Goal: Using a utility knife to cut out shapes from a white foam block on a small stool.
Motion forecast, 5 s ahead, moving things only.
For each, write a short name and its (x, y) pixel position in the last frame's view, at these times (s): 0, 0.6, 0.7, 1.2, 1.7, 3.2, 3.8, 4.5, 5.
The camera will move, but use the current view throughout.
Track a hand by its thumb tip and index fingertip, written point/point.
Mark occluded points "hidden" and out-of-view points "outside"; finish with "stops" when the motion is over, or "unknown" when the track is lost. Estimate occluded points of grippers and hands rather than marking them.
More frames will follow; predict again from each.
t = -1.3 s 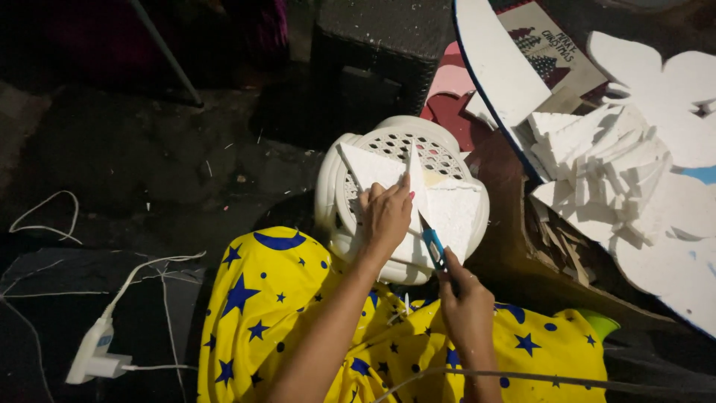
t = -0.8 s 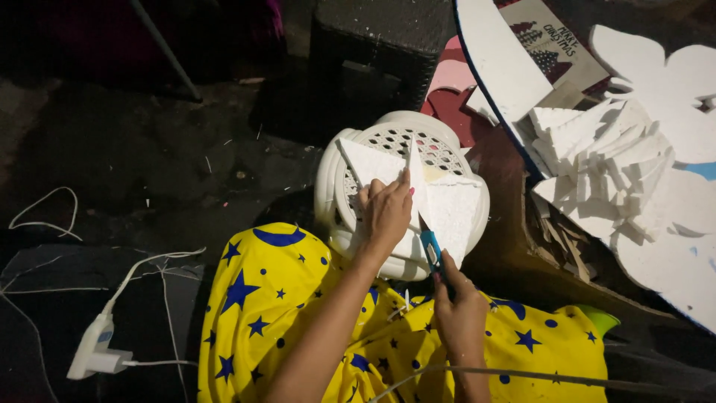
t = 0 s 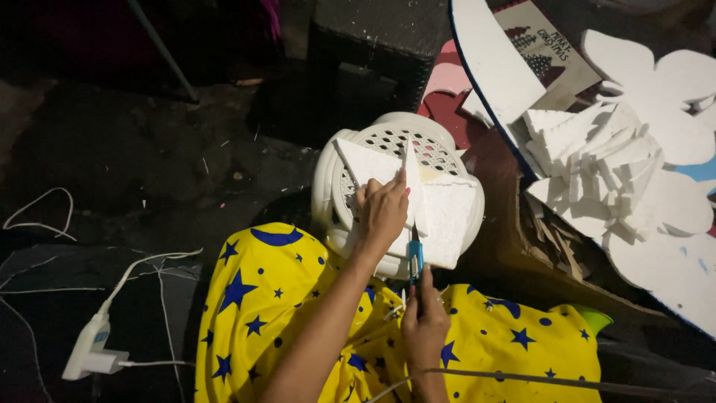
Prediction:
blue utility knife: (415, 256) (420, 261) (419, 261) (419, 267) (464, 280) (437, 214) (428, 209) stops
triangular white foam piece: (414, 196) (414, 197) (414, 197) (414, 200) (419, 203) (411, 219) stops
left hand: (405, 192)/(404, 173) (404, 191)/(403, 171) (406, 191)/(403, 172) (405, 192)/(403, 171) (409, 188)/(411, 157) (403, 183)/(403, 166) stops
right hand: (414, 295)/(427, 267) (424, 303)/(433, 272) (423, 305)/(433, 274) (418, 304)/(431, 276) (458, 317)/(478, 292) (441, 245)/(451, 217) (435, 239)/(444, 213) stops

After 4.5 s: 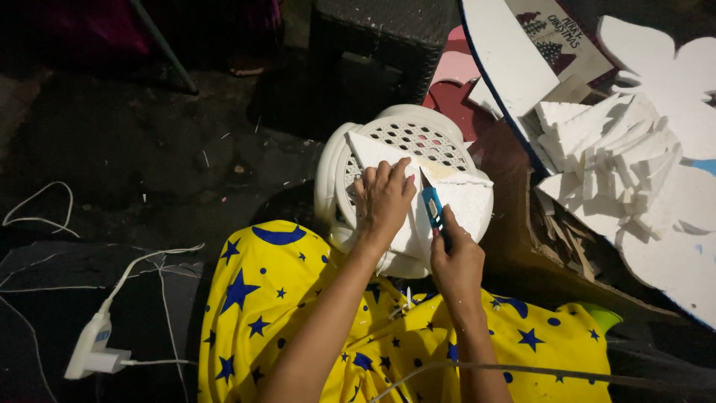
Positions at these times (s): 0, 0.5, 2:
blue utility knife: (432, 203) (433, 208) (433, 220)
right hand: (438, 237)/(448, 208) (443, 240)/(449, 211) (443, 254)/(450, 224)

